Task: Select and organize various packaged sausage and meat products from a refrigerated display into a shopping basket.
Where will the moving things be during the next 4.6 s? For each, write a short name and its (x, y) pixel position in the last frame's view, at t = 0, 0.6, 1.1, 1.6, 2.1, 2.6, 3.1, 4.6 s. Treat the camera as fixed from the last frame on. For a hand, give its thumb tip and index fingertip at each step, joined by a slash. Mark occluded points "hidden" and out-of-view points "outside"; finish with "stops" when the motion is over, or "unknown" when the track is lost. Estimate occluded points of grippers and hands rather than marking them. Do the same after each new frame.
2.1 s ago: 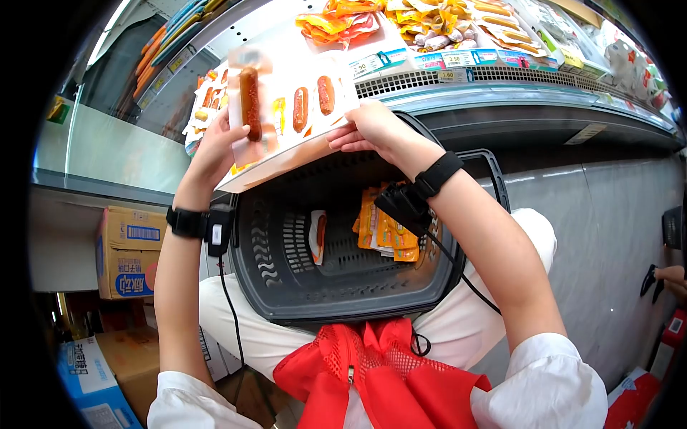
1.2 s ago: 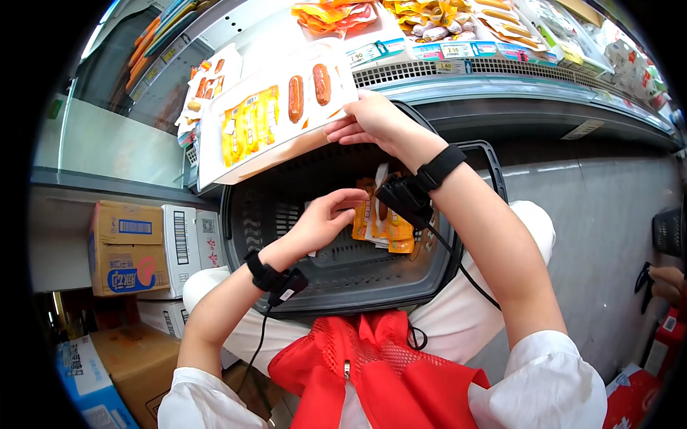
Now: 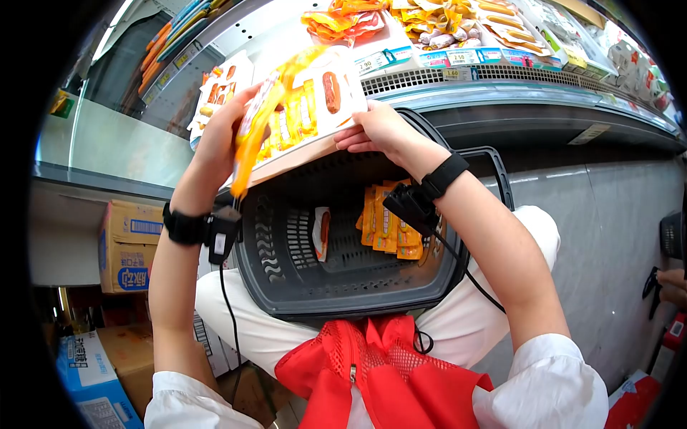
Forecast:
orange and white sausage packet: (263, 116) (359, 228) (378, 226) (378, 226) (378, 226) hidden hidden hidden
orange and white sausage packet: (332, 92) (332, 92) (332, 92) (307, 84) (329, 243) (376, 226) (376, 226) hidden
orange and white sausage packet: hidden (259, 138) (259, 138) (259, 138) (259, 138) (259, 138) (259, 136) (364, 232)
left hand: (253, 88)/(270, 79) (344, 232)/(345, 217) (314, 120)/(316, 116) (304, 100)/(303, 109) (303, 244)/(303, 248) (315, 201)/(324, 171) (269, 161)/(256, 124) (344, 225)/(342, 200)
right hand: (353, 113)/(343, 116) (356, 119)/(346, 123) (361, 126)/(345, 128) (358, 123)/(343, 128) stops

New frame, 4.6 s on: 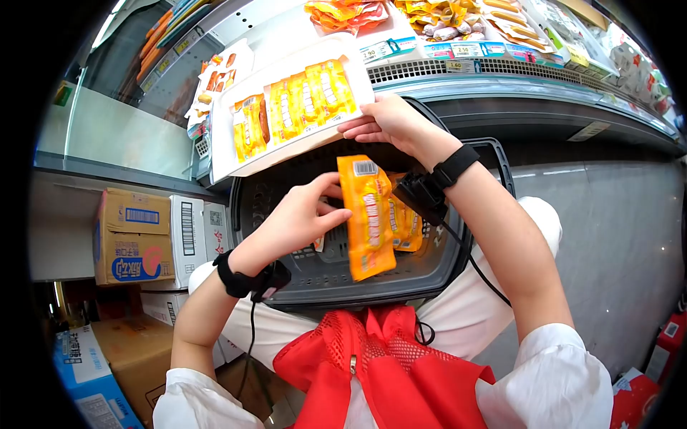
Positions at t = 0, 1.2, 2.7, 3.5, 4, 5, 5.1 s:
white plastic tray: (292, 105) (298, 102) (294, 99) (290, 93) (301, 91) (277, 109) (266, 109)
orange and white sausage packet: (367, 218) (393, 226) stops
orange and white sausage packet: (282, 109) (269, 88) (374, 216) stops
orange and white sausage packet: hidden hidden (277, 115) (302, 99) (282, 80) (402, 208) (402, 208)
left hand: (348, 208)/(345, 183) (270, 71)/(267, 76) (292, 108)/(277, 111) (348, 76)/(320, 73) (300, 76)/(296, 71) (237, 146)/(224, 130) (205, 143)/(186, 132)

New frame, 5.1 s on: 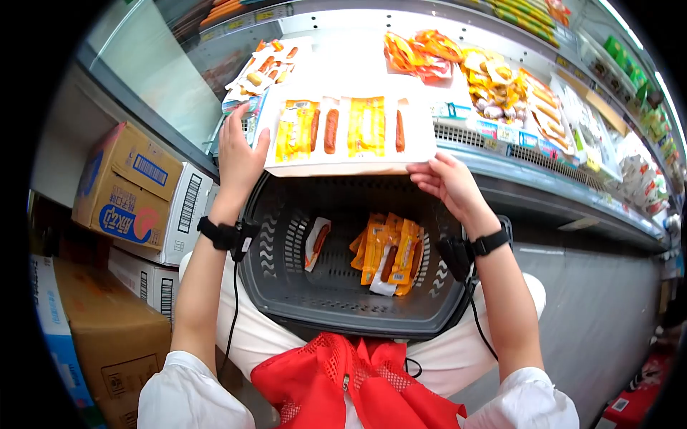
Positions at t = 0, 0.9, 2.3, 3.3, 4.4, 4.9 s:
white plastic tray: (346, 127) (310, 128) (344, 130) stops
orange and white sausage packet: (294, 131) (298, 131) (349, 266) stops
left hand: (267, 129)/(252, 108) (255, 141)/(247, 130) (259, 140)/(252, 123) stops
right hand: (432, 157)/(418, 155) (295, 136)/(273, 128) (475, 154)/(478, 112) outside/(362, 418) outside/(321, 426) outside/(311, 424)

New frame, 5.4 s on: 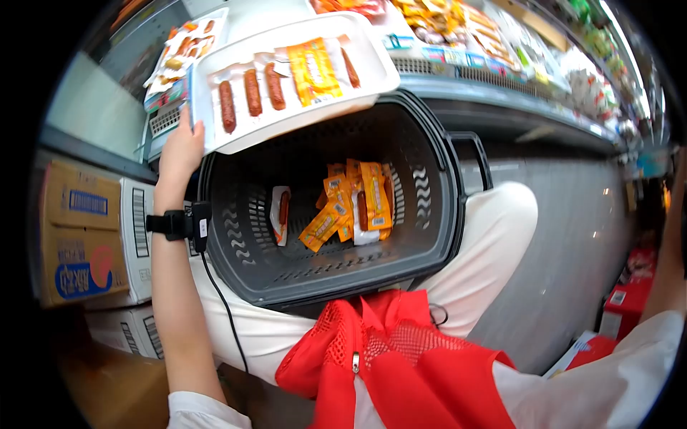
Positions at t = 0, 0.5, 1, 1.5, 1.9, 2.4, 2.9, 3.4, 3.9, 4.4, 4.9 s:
white plastic tray: (290, 82) (270, 81) (251, 83) (268, 78) (266, 77) (283, 79) (277, 82) (258, 90) (269, 84) (276, 87) (269, 85)
orange and white sausage packet: (324, 224) (324, 224) (324, 224) (324, 224) (324, 224) (324, 224) (324, 224) (315, 230) (328, 207) (339, 207) (339, 207)
orange and white sausage packet: (275, 86) (275, 86) (269, 86) (295, 82) (280, 47) (395, 175) (369, 189) (369, 188) hidden hidden hidden

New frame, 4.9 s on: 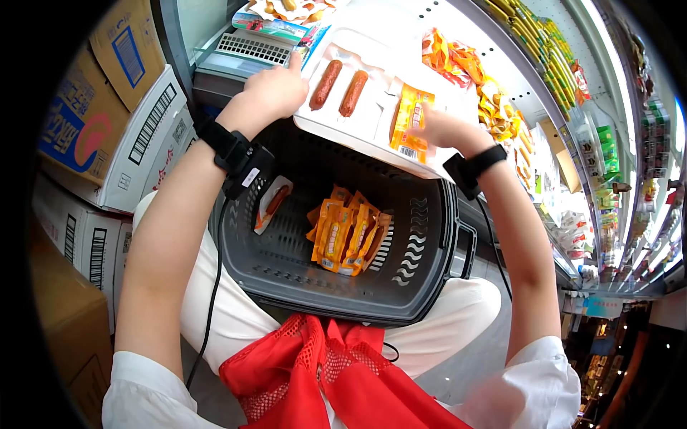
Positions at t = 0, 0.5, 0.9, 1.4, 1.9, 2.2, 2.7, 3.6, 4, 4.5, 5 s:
white plastic tray: (381, 105) (378, 106) (378, 105) (382, 107) (387, 109) (387, 109) (400, 113) (443, 130) (451, 136) (443, 138) (435, 131)
orange and white sausage packet: (412, 123) (412, 118) (424, 124) (463, 119) (384, 240) (366, 227) (373, 228) stops
orange and white sausage packet: hidden hidden hidden (416, 132) (416, 132) (416, 132) (416, 132) (416, 132) (410, 131) (390, 110) (395, 177)
left hand: (302, 73)/(291, 49) (304, 74)/(292, 51) (301, 76)/(292, 51) (303, 72)/(291, 51) (304, 76)/(292, 51) (305, 77)/(292, 51) (304, 92)/(293, 59) (425, 115)/(435, 111) (421, 138)/(438, 144) (396, 95)/(398, 96) (400, 160)/(393, 157)
right hand: (413, 119)/(429, 99) (392, 126)/(412, 119) (408, 126)/(425, 128) (443, 113)/(445, 104) (373, 254)/(374, 242) (376, 242)/(383, 210) (440, 186)/(447, 182) (459, 186)/(462, 181) (456, 185)/(459, 182) (452, 188)/(457, 184) (451, 190)/(454, 175)

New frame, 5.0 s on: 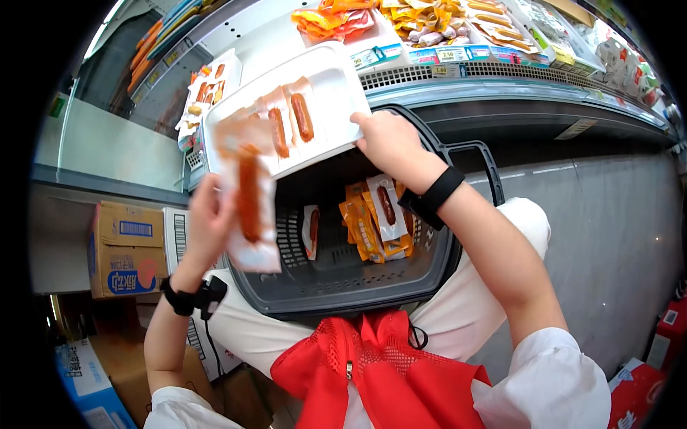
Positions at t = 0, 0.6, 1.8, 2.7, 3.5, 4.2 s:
white plastic tray: (286, 116) (287, 124) (301, 112) (291, 116) (298, 110) (284, 113)
orange and white sausage packet: (249, 195) (394, 227) hidden hidden hidden hidden
orange and white sausage packet: (302, 117) (302, 117) (263, 100) (399, 208) stops
orange and white sausage packet: (278, 132) (278, 132) (278, 132) (278, 132) (288, 111) (329, 236)
left hand: (233, 188)/(230, 189) (381, 219)/(388, 203) (263, 90)/(247, 74) (311, 149)/(324, 148) (285, 124)/(283, 108) (327, 234)/(322, 211)
right hand: (364, 137)/(359, 120) (359, 139)/(356, 119) (351, 138)/(354, 116) (355, 136)/(357, 113) (349, 132)/(356, 113) (332, 129)/(348, 113)

